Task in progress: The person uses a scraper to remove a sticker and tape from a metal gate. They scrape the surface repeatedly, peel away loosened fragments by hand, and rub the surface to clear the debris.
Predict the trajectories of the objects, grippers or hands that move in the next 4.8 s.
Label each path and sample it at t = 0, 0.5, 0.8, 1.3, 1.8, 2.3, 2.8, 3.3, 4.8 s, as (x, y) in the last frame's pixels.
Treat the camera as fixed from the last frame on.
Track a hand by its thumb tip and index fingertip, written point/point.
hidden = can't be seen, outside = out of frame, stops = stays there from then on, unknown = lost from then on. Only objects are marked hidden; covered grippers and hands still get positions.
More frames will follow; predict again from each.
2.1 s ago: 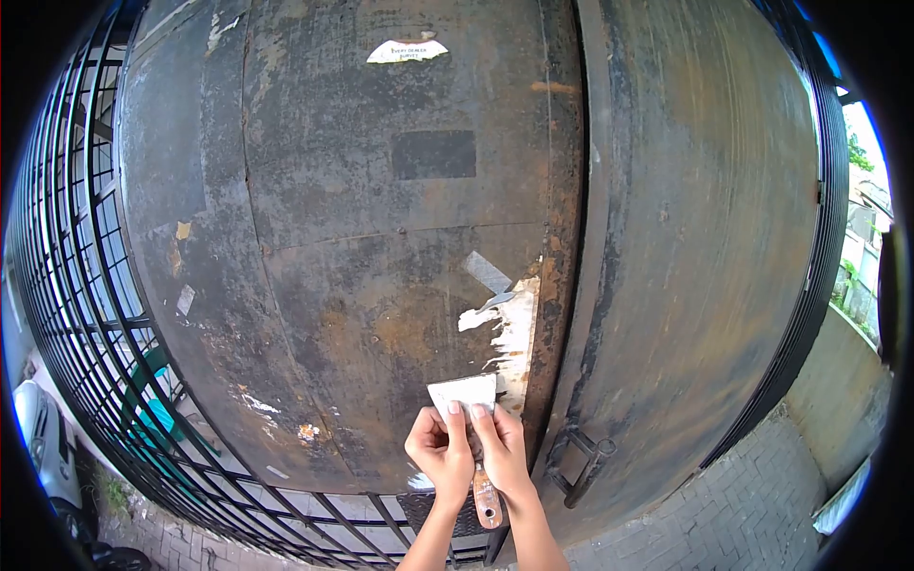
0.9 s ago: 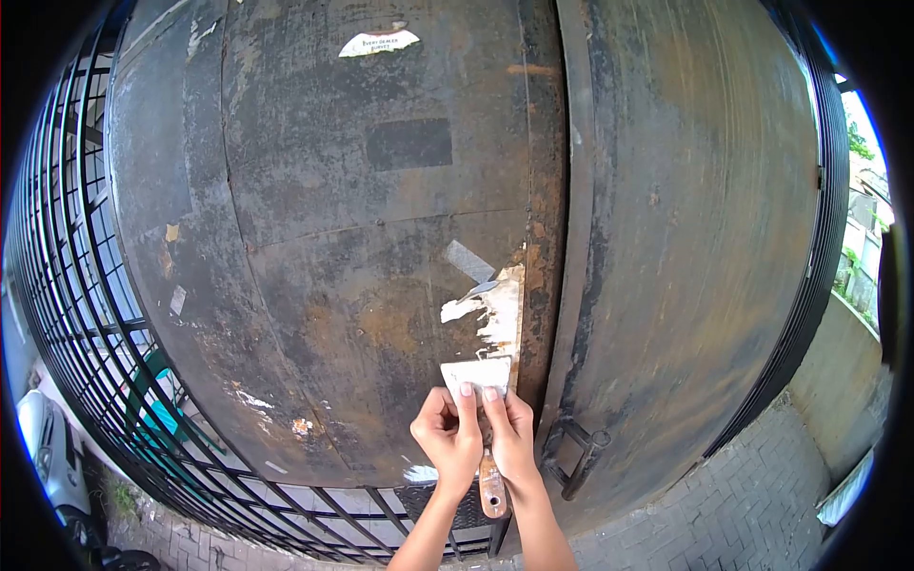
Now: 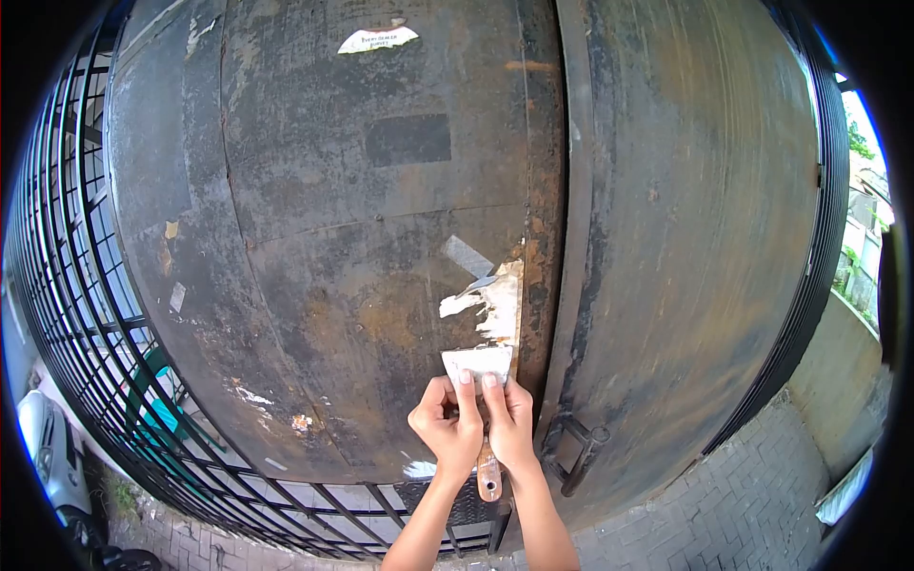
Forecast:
metal scraper with wooden handle: (483, 408) (487, 409) (478, 387) (486, 413) (492, 409) (488, 406) (492, 392) (496, 404) (484, 403)
left hand: (463, 374)/(465, 396) (464, 375)/(469, 400) (454, 356)/(458, 386) (464, 379)/(469, 402) (470, 377)/(473, 406) (464, 375)/(468, 404) (468, 363)/(472, 393) (473, 379)/(471, 412) (464, 382)/(461, 415)
right hand: (490, 376)/(473, 382) (494, 377)/(477, 386) (483, 359)/(478, 375) (491, 382)/(478, 387) (502, 393)/(490, 401) (499, 390)/(495, 406) (501, 376)/(498, 394) (502, 393)/(497, 399) (492, 388)/(485, 400)

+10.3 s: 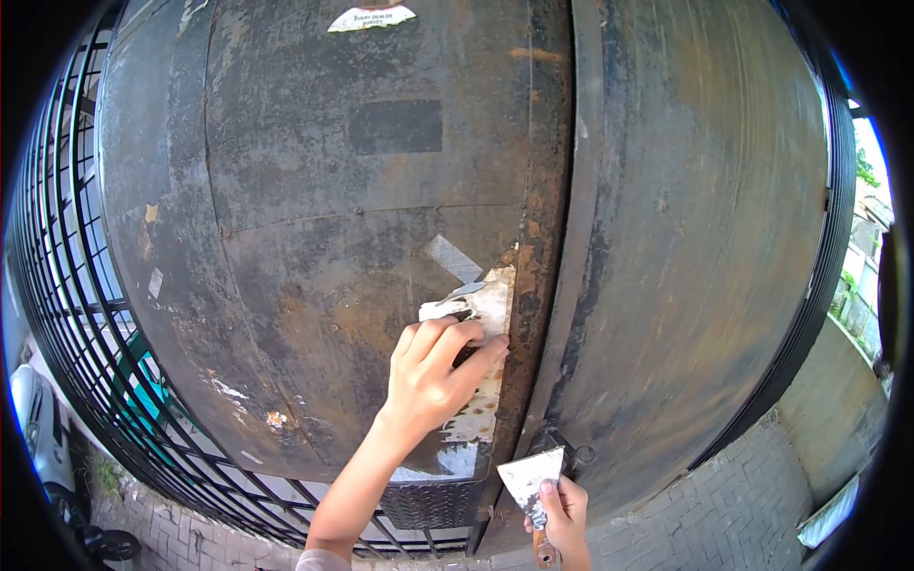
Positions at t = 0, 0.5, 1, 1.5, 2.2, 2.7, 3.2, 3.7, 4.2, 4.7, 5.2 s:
metal scraper with wooden handle: (538, 498) (559, 529) (563, 557) (536, 548) (539, 550) (526, 546) (537, 553) (503, 462) (469, 419) (469, 408) (466, 409)
torn white sticker strip with tape: (447, 305) (447, 305) (447, 305) (469, 290) (450, 407) hidden hidden hidden hidden hidden hidden
left hand: (491, 359)/(499, 346) (488, 360)/(495, 349) (464, 352)/(475, 343) (471, 304)/(464, 297) (442, 422)/(444, 423) (479, 353)/(485, 321) (473, 401)/(472, 393) (455, 439)/(457, 439) (456, 389)/(455, 406) (453, 377)/(449, 404) (448, 380)/(446, 395)
right hand: (545, 482)/(528, 489) (567, 514)/(550, 521) (567, 545)/(552, 549) (540, 536)/(528, 542) (544, 540)/(533, 544) (531, 536)/(520, 542) (543, 542)/(532, 549) (508, 448)/(492, 447) (471, 397)/(461, 391) (469, 388)/(458, 379) (467, 392)/(458, 383)

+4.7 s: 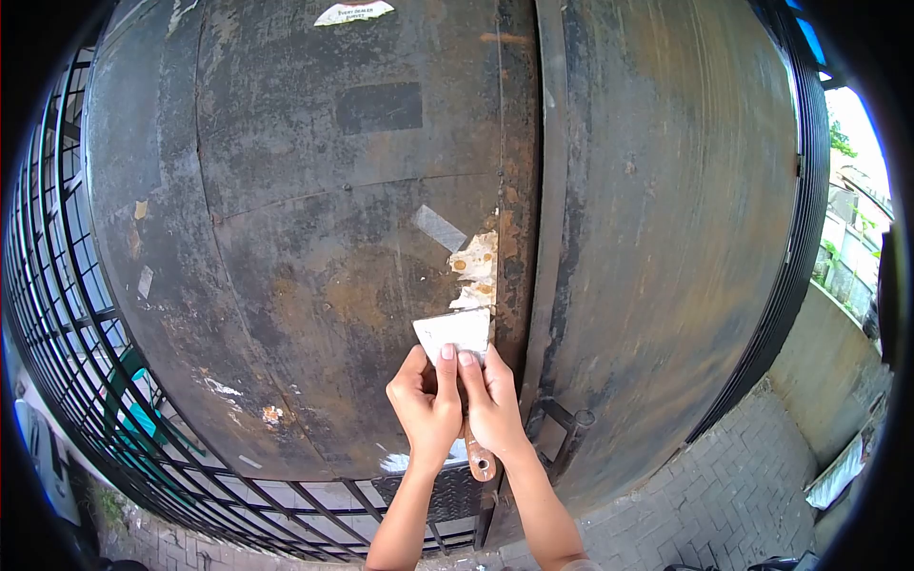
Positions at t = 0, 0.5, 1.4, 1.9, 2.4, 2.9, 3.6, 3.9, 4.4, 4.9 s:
left hand: (446, 347)/(445, 376) (441, 351)/(441, 366) (445, 351)/(442, 368) (445, 346)/(442, 362) (446, 337)/(441, 355) (448, 349)/(445, 369) stops

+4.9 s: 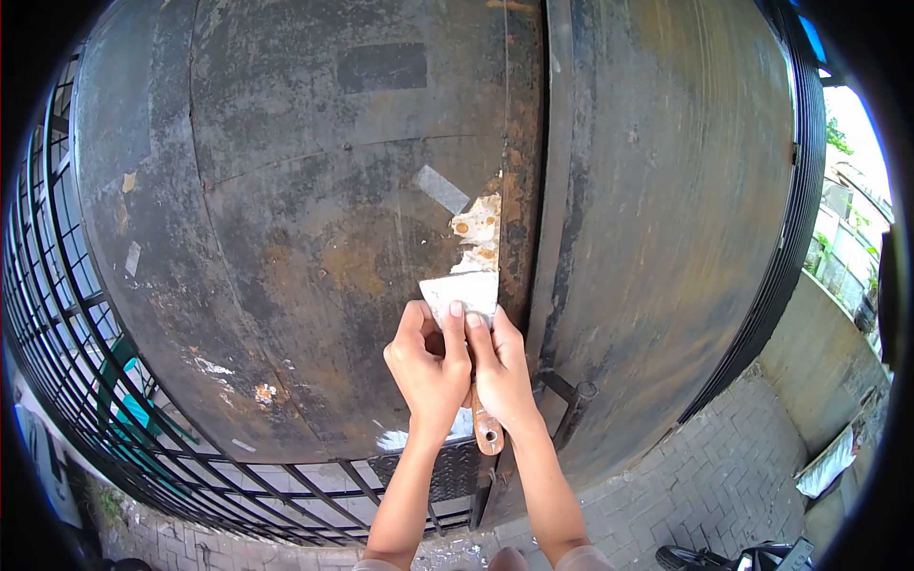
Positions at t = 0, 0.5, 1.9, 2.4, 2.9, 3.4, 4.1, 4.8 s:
metal scraper with wooden handle: (470, 345) (471, 355) (449, 361) (442, 356) (442, 350) (448, 359) (455, 358) (459, 359)
left hand: (453, 309)/(444, 337) (451, 312)/(442, 338) (429, 316)/(423, 348) (420, 312)/(413, 345) (422, 307)/(414, 338) (427, 314)/(417, 345) (437, 317)/(426, 346) (440, 318)/(432, 348)
right hand: (472, 319)/(460, 321) (471, 322)/(457, 318) (449, 328)/(440, 333) (443, 324)/(431, 323) (443, 320)/(429, 316) (451, 329)/(437, 330) (456, 324)/(443, 323) (458, 327)/(445, 327)

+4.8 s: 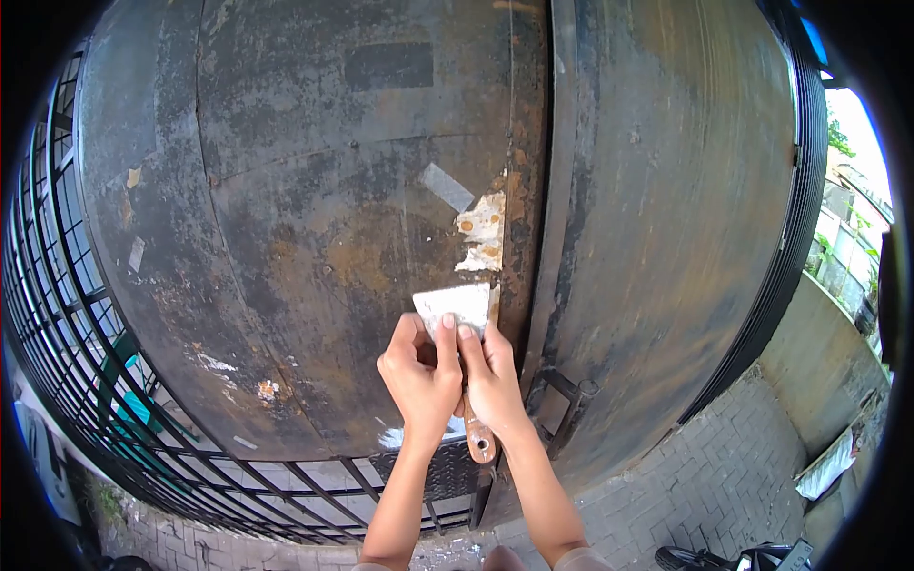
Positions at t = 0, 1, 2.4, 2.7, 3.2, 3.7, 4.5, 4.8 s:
metal scraper with wooden handle: (463, 355) (458, 349) (467, 337) (474, 342) (474, 337) (491, 392) (487, 441) (496, 448)
left hand: (444, 315)/(436, 345) (437, 308)/(429, 340) (447, 290)/(438, 321) (451, 286)/(444, 316) (455, 288)/(444, 321) (429, 315)/(405, 297) (485, 266)/(491, 259) (450, 312)/(450, 310)
right hand: (462, 324)/(449, 324) (458, 312)/(445, 315) (469, 294)/(454, 297) (475, 294)/(462, 300) (476, 294)/(461, 291) (487, 371)/(470, 365) (476, 427)/(469, 419) (488, 437)/(479, 431)

